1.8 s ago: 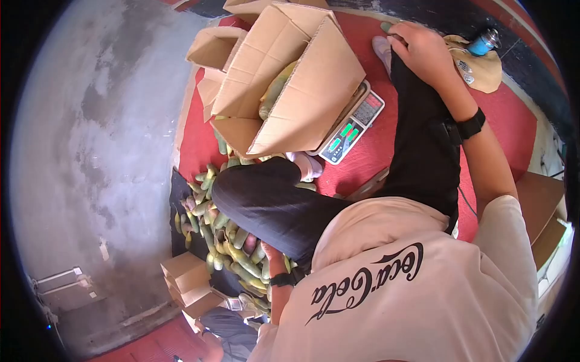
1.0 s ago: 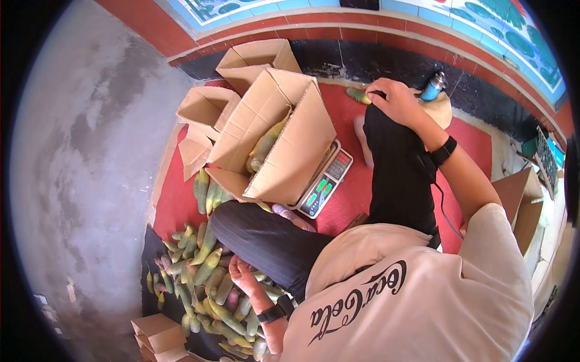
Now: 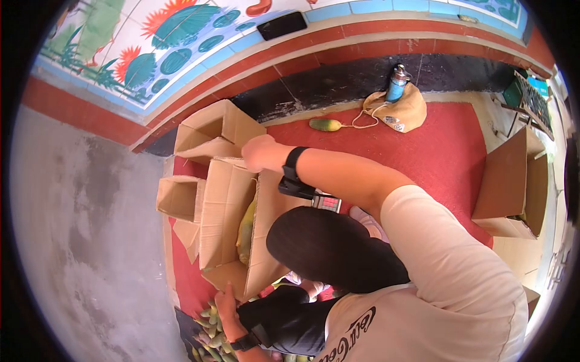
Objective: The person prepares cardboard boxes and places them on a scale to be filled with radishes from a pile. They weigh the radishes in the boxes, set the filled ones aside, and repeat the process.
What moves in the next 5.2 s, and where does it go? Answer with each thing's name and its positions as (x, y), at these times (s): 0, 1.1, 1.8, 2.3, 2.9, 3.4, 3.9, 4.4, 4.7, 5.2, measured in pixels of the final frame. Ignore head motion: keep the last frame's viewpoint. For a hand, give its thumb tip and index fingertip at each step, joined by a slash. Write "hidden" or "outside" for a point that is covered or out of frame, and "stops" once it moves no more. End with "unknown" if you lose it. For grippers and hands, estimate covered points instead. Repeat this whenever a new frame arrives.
cardboard box filled with radishes: (243, 226) (395, 139) (449, 174) (451, 185) (452, 169) (458, 165) (485, 168) (412, 245) (412, 245) hidden
open cardboard box: (181, 199) (181, 199) (181, 199) (181, 199) (181, 199) (181, 199) (181, 199) (181, 199) (181, 199) (186, 212)
left hand: (229, 281)/(234, 289) (338, 178)/(337, 183) (318, 175)/(317, 185) (241, 304)/(240, 304) (242, 309)/(240, 310) (242, 300)/(240, 302) (243, 303)/(240, 307) (246, 310)/(240, 313) (240, 309)/(235, 311) (241, 302)/(234, 304)
right hand: (255, 163)/(255, 160) (456, 113)/(460, 112) (487, 137)/(489, 131) (341, 169)/(338, 165) (389, 199)/(389, 197) (400, 195)/(400, 195) (448, 189)/(448, 188) (305, 157)/(309, 152) (230, 187)/(234, 182) (192, 221)/(186, 214)

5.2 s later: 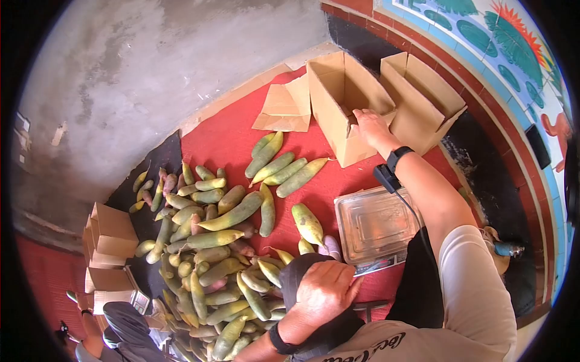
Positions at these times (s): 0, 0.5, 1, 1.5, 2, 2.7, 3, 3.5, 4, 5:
open cardboard box: (347, 107) (346, 115) (346, 119) (384, 136) (396, 193) (411, 199) stops
open cardboard box: hidden (484, 297) (484, 297) (484, 297) (484, 297) (501, 284) (490, 274) (486, 265) (514, 249) (357, 98)
left hand: (357, 278)/(351, 273) (350, 277)/(345, 270) (353, 275)/(349, 271) (339, 273)/(336, 272) (338, 272)/(337, 247) (360, 273)/(368, 248) (362, 274)/(365, 253) (352, 275)/(351, 253) (351, 278)/(346, 258) (341, 279)/(333, 261)
right hand: (356, 125)/(357, 113) (366, 129)/(364, 129) (364, 136)/(363, 134) (458, 173)/(460, 164) (468, 226)/(466, 214) (508, 227)/(510, 218) (494, 259)/(493, 262) (482, 263)/(482, 263) (525, 262)/(527, 259) (405, 83)/(398, 70)

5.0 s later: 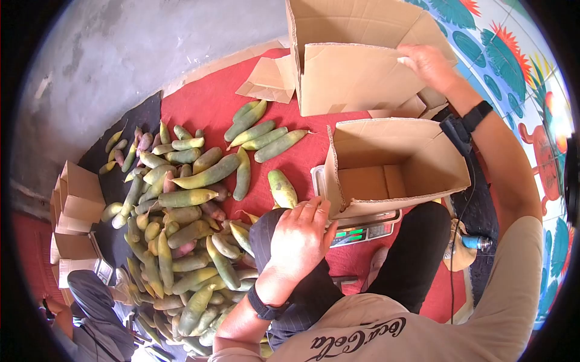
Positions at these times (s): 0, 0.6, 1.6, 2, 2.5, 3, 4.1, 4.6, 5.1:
open cardboard box: (362, 59) (349, 89) (362, 90) stops
left hand: (332, 224)/(326, 203) (336, 220)/(330, 199) (334, 222)/(327, 208) (334, 221)/(328, 210) (315, 220)/(316, 208) (306, 230)/(309, 219) (227, 266)/(218, 263) (238, 279)/(217, 275) (241, 272)/(236, 276)
right hand: (402, 60)/(398, 49) (377, 74)/(370, 66) (470, 191)/(471, 181) (462, 210)/(470, 195) (456, 216)/(460, 206) (457, 218)/(458, 213) (453, 213)/(453, 209) stops

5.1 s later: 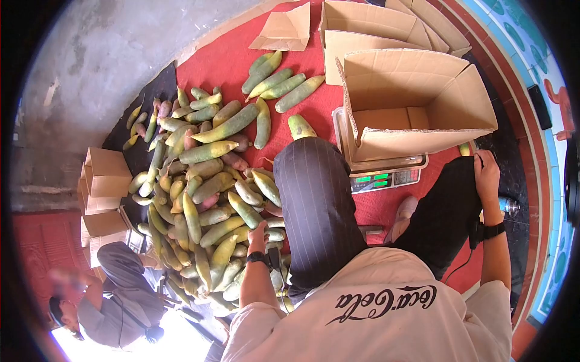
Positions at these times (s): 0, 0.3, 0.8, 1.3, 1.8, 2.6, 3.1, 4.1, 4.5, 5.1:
green radish with yellow tip: (245, 210) (244, 211) (264, 158) (428, 217) (470, 99) (430, 99) (429, 136) (364, 122) stops
left hand: (264, 221)/(259, 226) (245, 217)/(250, 219) (232, 228)/(251, 205) (372, 227)/(375, 210) (376, 151)/(372, 118) (356, 150)/(357, 151) (357, 151)/(357, 150) (362, 146)/(357, 146) (320, 139)/(322, 128) (231, 252)/(217, 248)
right hand: (478, 155)/(478, 153) (478, 156)/(478, 153) (493, 156)/(497, 143) (444, 210)/(449, 178) (495, 140)/(507, 104) (454, 113)/(456, 91) (438, 138)/(443, 129) (472, 141)/(469, 130) (486, 161)/(486, 149) (475, 165)/(474, 157)

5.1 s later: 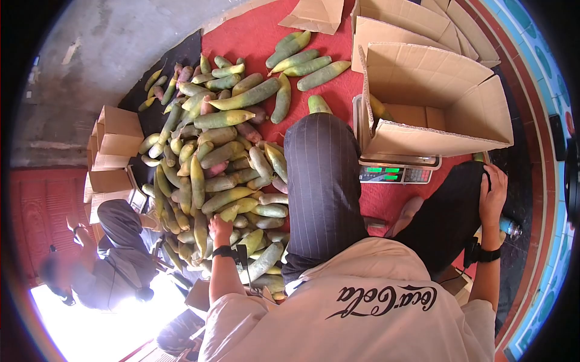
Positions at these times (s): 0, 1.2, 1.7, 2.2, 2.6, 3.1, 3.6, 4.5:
green radish with yellow tip: hidden hidden (248, 161) (248, 161) (248, 159) (237, 148) (392, 185) (467, 124)
left hand: (231, 221)/(218, 216) (275, 227)/(268, 223) (263, 196)/(249, 181) (261, 179)/(246, 165) (253, 171)/(239, 162) (220, 173)/(226, 167) (310, 203)/(339, 173) (366, 160)/(385, 144)
right hand: (487, 176)/(488, 167) (487, 176)/(488, 167) (488, 178)/(490, 169) (487, 175)/(488, 166) (488, 175)/(489, 167) (487, 174)/(488, 165) (447, 208)/(470, 160) (483, 126)/(480, 107)

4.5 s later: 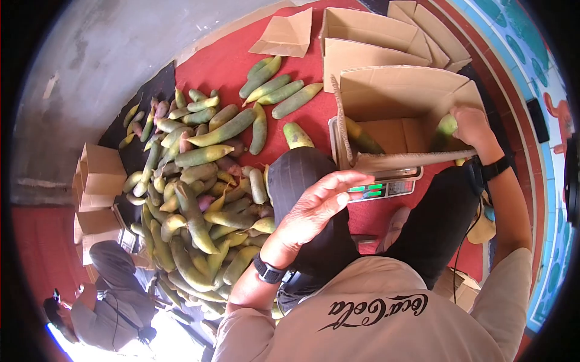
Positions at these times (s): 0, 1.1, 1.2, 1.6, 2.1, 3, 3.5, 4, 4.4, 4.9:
green radish with yellow tip: (444, 132) (382, 134) stops
plump green radish with thin root: hidden hidden hidden hidden (238, 218) (431, 238) (488, 163) (452, 133) (420, 145) hidden
left hand: (346, 197)/(364, 176) (269, 229)/(262, 213) (267, 233)/(263, 215) (271, 226)/(264, 218) (239, 218)/(228, 214) (406, 267)/(386, 220) (378, 173)/(369, 142) (377, 188)/(379, 153) (375, 185)/(379, 150) (374, 185)/(381, 154)
right hand: (460, 132)/(455, 114) (458, 152)/(459, 135) (466, 155)/(469, 137) (467, 184)/(477, 167) (466, 186)/(479, 173) (444, 262)/(460, 216) (492, 190)/(511, 162) (458, 136)/(465, 117) (437, 137)/(439, 131) (535, 177)/(529, 172)

